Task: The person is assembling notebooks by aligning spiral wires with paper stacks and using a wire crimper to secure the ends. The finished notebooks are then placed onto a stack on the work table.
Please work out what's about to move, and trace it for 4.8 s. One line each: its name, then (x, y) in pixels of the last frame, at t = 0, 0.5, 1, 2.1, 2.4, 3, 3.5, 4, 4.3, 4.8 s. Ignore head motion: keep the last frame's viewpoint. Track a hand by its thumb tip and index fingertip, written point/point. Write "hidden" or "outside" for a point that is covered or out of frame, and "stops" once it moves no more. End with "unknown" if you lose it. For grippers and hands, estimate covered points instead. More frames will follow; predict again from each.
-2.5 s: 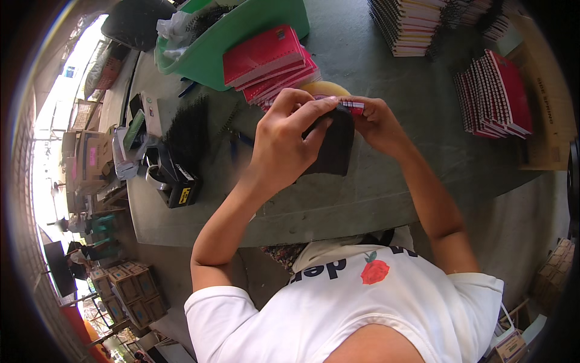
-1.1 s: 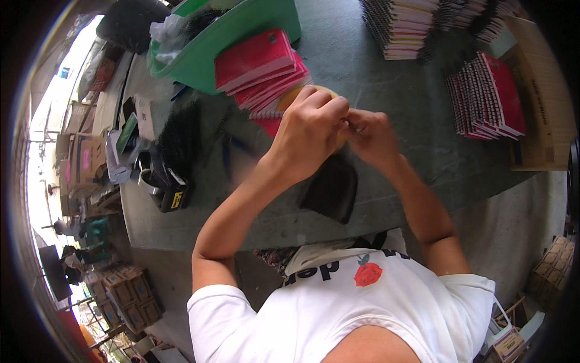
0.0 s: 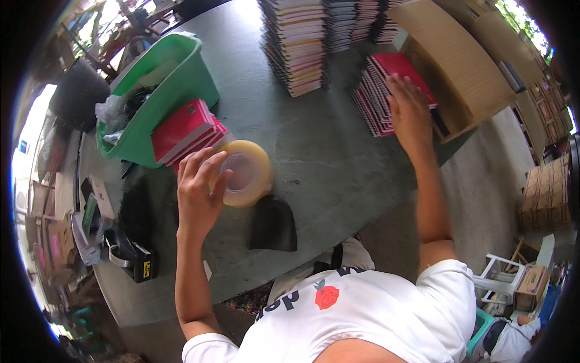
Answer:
black rubber pad: (273, 225) (273, 225) (273, 225) (273, 225) (273, 225) (232, 221) (238, 215) (242, 200) (231, 175) (283, 234)
red notebook: (180, 129) (180, 129) (179, 133) (232, 174) (235, 171) (235, 168) (241, 170) (241, 170) (267, 166) (246, 168)
black spiral wire: (379, 77) (389, 85) stops
black spiral wire: hidden hidden hidden (188, 192) (192, 190) (183, 177) (201, 180) (220, 174) (230, 171) (247, 165)
left hand: (219, 170)/(217, 153) (180, 192)/(170, 187) (148, 190)/(144, 183) (199, 194)/(191, 187) (203, 197)/(195, 190) (207, 202)/(203, 185) (215, 195)/(212, 179) (220, 186)/(221, 167) (225, 177)/(222, 155) (242, 181)/(242, 158)
right hand: (392, 98)/(394, 77) (196, 139)/(183, 131) (202, 131)/(185, 131) (218, 178)/(211, 171) (211, 186)/(199, 175) (243, 169)/(234, 157) (249, 174)/(237, 163) (249, 177)/(236, 166) (249, 186)/(233, 175) (246, 172)/(236, 164)

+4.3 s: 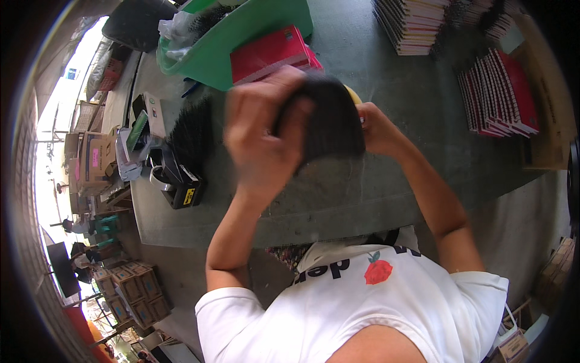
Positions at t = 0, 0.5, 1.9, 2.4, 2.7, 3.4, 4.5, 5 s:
black rubber pad: (326, 120) (354, 198) stops
red notebook: (361, 120) (342, 117) (318, 109) (525, 62) (516, 86) (520, 91) stops
red notebook: (266, 53) (266, 53) (266, 53) (266, 53) (266, 53) (267, 52) (314, 106) (316, 111)
black spiral wire: (321, 114) (345, 115) (319, 96) (500, 53) (502, 79) (510, 90) stops
black spiral wire: hidden hidden hidden hidden hidden hidden (245, 108) (273, 121)
left hand: (316, 120)/(321, 94) (333, 129)/(341, 104) (285, 115)/(287, 99) (369, 136)/(373, 111) (359, 140)/(364, 123) (234, 123)/(229, 116) (249, 134)/(252, 107) (278, 125)/(273, 118)
right hand: (335, 136)/(319, 119) (338, 120)/(327, 107) (352, 106)/(349, 95) (533, 72)/(527, 56) (531, 98)/(528, 88) (273, 69)/(263, 60) (313, 97)/(302, 92) (302, 108)/(292, 101)

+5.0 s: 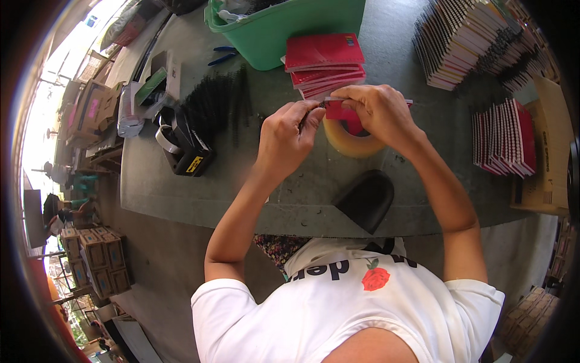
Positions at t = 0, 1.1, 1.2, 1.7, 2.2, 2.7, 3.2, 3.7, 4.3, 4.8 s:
black rubber pad: (366, 201) (309, 106) (329, 164) (347, 135) (358, 124) (369, 140) (361, 210) stops
red notebook: (355, 110) (363, 113) (357, 108) (370, 110) (384, 116) (393, 131) (372, 118) stops
black spiral wire: (315, 106) (304, 95) (303, 94) (349, 96) (384, 112) (380, 113) (376, 114) (374, 112) (342, 115) (363, 112)
left hand: (320, 111)/(315, 104) (329, 148)/(341, 124) (326, 154)/(340, 134) (326, 118)/(346, 97) (343, 109)/(357, 88) (357, 125)/(369, 106) (359, 119)/(368, 108) (363, 117)/(366, 105) (365, 120)/(368, 104) (349, 116)/(352, 99)
right hand: (345, 103)/(336, 94) (374, 112)/(371, 100) (369, 115)/(366, 101) (373, 120)/(369, 104) (368, 126)/(361, 110) (368, 130)/(361, 117) (375, 125)/(371, 109) (379, 124)/(373, 109) (368, 122)/(364, 109) (374, 123)/(369, 105)

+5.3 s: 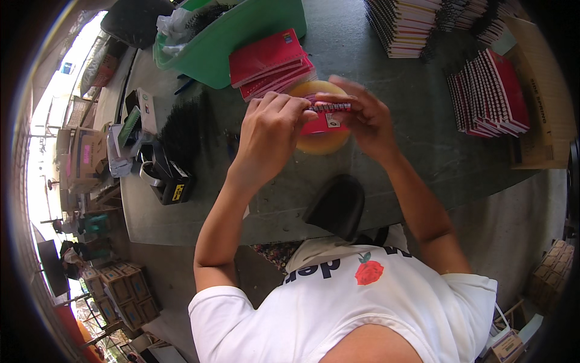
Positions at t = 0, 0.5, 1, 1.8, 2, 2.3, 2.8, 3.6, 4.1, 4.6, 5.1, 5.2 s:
black rubber pad: (337, 207) (337, 207) (337, 207) (337, 207) (337, 207) (337, 207) (337, 207) (337, 207) (337, 207) (341, 213) (276, 144) (289, 153)
red notebook: (317, 117) (301, 118) (318, 113) (514, 99) (511, 90) stops
red notebook: (265, 55) (265, 55) (265, 55) (265, 55) (265, 55) (265, 55) (261, 57) (300, 112) (308, 112) (293, 109) (315, 107) (315, 110)
black spiral wire: (313, 107) (274, 110) (318, 107) (505, 92) (499, 88) stops
black spiral wire: hidden hidden hidden hidden hidden hidden hidden (263, 117) (257, 122) (261, 100) (273, 103) (244, 112)
left hand: (313, 120)/(306, 101) (340, 113)/(345, 99) (305, 118)/(313, 99) (308, 108)/(305, 86) (286, 110)/(284, 95) (228, 115)/(220, 116) (211, 118)/(205, 122) (264, 122)/(263, 117) (265, 124)/(263, 113) (333, 195)/(340, 177) (268, 137)/(271, 118) (270, 135)/(274, 118)
right hand: (335, 115)/(327, 97) (337, 114)/(334, 103) (335, 116)/(331, 102) (495, 100)/(509, 84) (489, 98)/(503, 79) (410, 59)/(405, 36) (278, 65)/(260, 59) (292, 107)/(286, 99) (280, 115)/(280, 105) (298, 104)/(294, 90) (326, 108)/(317, 92) (326, 110)/(317, 94)

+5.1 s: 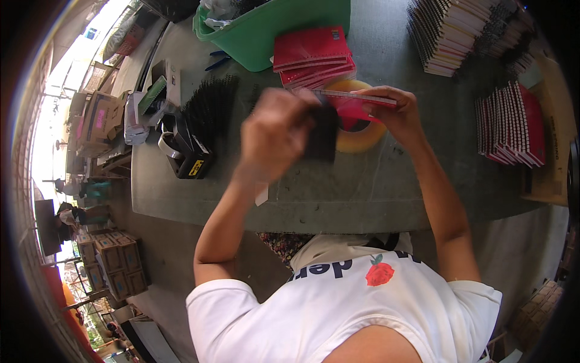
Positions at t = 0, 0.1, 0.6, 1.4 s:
black rubber pad: (316, 132) (328, 144) (331, 122) (370, 113)
red notebook: (354, 105) (354, 108) (365, 103) (391, 112)
black spiral wire: (317, 93) (285, 96) (347, 91) hidden
left hand: (307, 125)/(315, 107) (309, 123)/(318, 107) (313, 91)/(319, 76) (358, 102)/(369, 85)

